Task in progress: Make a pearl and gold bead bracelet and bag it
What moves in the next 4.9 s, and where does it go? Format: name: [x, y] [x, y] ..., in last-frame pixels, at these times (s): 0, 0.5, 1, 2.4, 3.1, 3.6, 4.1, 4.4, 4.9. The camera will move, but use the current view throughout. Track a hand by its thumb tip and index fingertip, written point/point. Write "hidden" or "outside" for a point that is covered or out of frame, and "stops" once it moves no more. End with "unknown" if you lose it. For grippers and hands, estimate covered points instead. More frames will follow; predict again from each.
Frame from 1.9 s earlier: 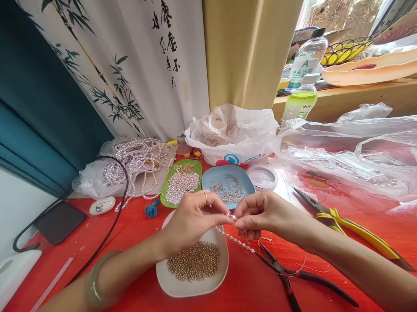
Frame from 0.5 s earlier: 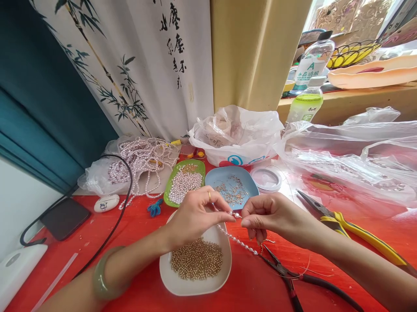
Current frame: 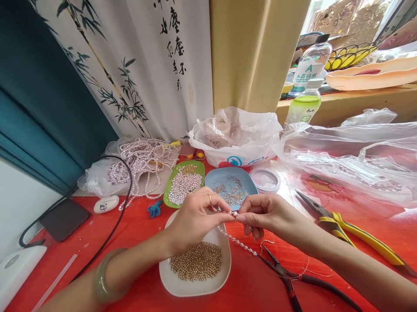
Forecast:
pearl and gold bead bracelet: [235, 240] [234, 239] [233, 248] [233, 268] [237, 264] [237, 269] [238, 267] [238, 267] [235, 253]
left hand: [233, 214]/[232, 215] [230, 209]/[233, 212] [227, 214]/[227, 214] [227, 221]/[233, 223] [220, 214]/[224, 218] [221, 217]/[227, 224] [221, 216]/[222, 226] [221, 220]/[221, 230] [218, 216]/[223, 225]
right hand: [235, 220]/[242, 225] [235, 216]/[242, 222] [235, 218]/[240, 223] [235, 225]/[244, 232] [245, 205]/[244, 214] [243, 212]/[242, 221] [247, 218]/[237, 220] [242, 220]/[239, 228] [247, 206]/[247, 215]

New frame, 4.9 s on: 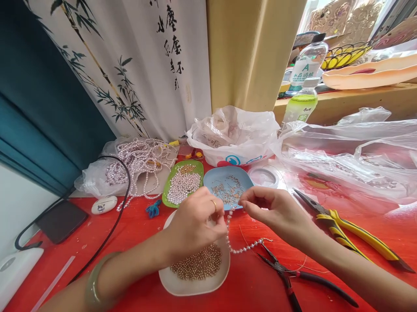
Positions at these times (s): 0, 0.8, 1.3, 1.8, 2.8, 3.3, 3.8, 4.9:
pearl and gold bead bracelet: [233, 251] [233, 252] [242, 235] [236, 235] [244, 233] [233, 228] [227, 225] [230, 243]
left hand: [217, 215]/[222, 224] [220, 216]/[222, 225] [219, 217]/[226, 214] [229, 211]/[236, 208] [221, 217]/[229, 217] [231, 207]/[240, 220] [234, 203]/[231, 203] [235, 211]/[232, 210]
right hand: [245, 204]/[245, 214] [249, 211]/[242, 219] [257, 204]/[252, 210] [249, 204]/[243, 207] [255, 204]/[246, 208] [251, 207]/[245, 215] [237, 202]/[240, 217] [234, 221]/[237, 228]

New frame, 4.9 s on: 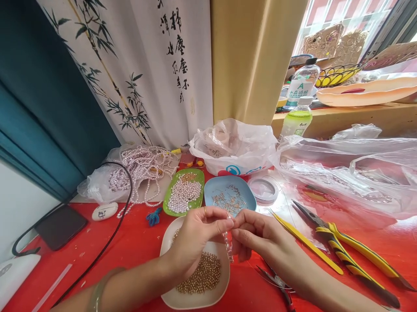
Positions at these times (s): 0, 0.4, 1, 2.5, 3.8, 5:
pearl and gold bead bracelet: [229, 253] [230, 267] [231, 269] [231, 263] [233, 258] [234, 261]
right hand: [233, 231]/[237, 239] [241, 242]/[235, 248] [240, 210]/[228, 203] [231, 228]/[232, 235] [236, 238]/[235, 253] [240, 228]/[227, 222]

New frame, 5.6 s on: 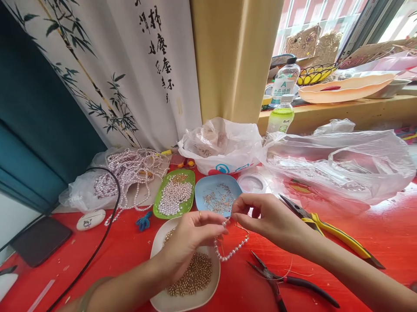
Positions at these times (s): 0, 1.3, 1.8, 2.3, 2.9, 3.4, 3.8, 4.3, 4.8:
pearl and gold bead bracelet: [225, 257] [225, 257] [222, 261] [224, 263] [222, 265] [224, 264] [223, 263] [224, 268] [224, 268]
black-handled pliers: [278, 282] hidden hidden [257, 219] [245, 235] [245, 233] [249, 230] stops
left hand: [226, 227]/[226, 221] [224, 221]/[221, 215] [222, 220]/[223, 212] [227, 226]/[228, 218] [225, 228]/[219, 215] [225, 229]/[219, 217] [224, 227]/[225, 217] [226, 225]/[225, 225] [227, 224]/[225, 224]

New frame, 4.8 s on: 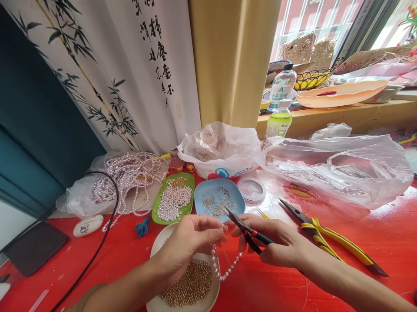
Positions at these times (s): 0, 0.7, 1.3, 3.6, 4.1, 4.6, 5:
pearl and gold bead bracelet: [224, 276] [223, 271] [222, 274] [233, 271] [239, 266] [231, 261] [227, 268]
black-handled pliers: [250, 233] [255, 256] [254, 256] hidden outside stops
yellow and black pliers: [316, 229] [316, 229] [316, 229] [316, 229] [318, 232] [355, 234] [282, 257]
left hand: [227, 230]/[225, 229] [225, 229]/[223, 223] [229, 231]/[225, 229] [228, 244]/[230, 223] [229, 239]/[227, 229] [230, 240]/[228, 228] [229, 243]/[226, 232]
right hand: [268, 257]/[232, 237] [262, 276]/[241, 263] [260, 272]/[236, 252] unknown

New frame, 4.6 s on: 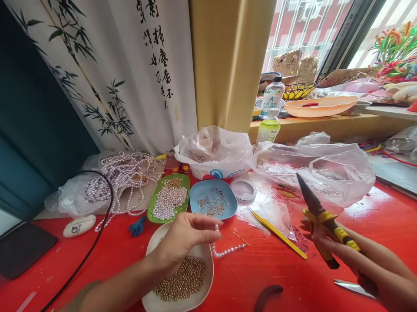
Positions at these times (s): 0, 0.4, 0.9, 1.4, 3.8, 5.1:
pearl and gold bead bracelet: [223, 253] [220, 259] [220, 258] [231, 237] [225, 258] [215, 246]
yellow and black pliers: [327, 226] [268, 247] [259, 247] [253, 255] [310, 214] [309, 215]
yellow tweezers: [279, 234] [279, 234] [279, 234] [279, 234] [279, 234] [257, 214]
left hand: [223, 234]/[221, 224] [222, 236]/[220, 227] [231, 247]/[228, 234] [236, 256]/[234, 251] [225, 237]/[225, 215] [217, 222]/[215, 219]
right hand: [326, 237]/[308, 225] [285, 266]/[260, 245] [274, 259]/[251, 242] [266, 259]/[250, 252] [312, 220]/[313, 223] [261, 217]/[257, 218]

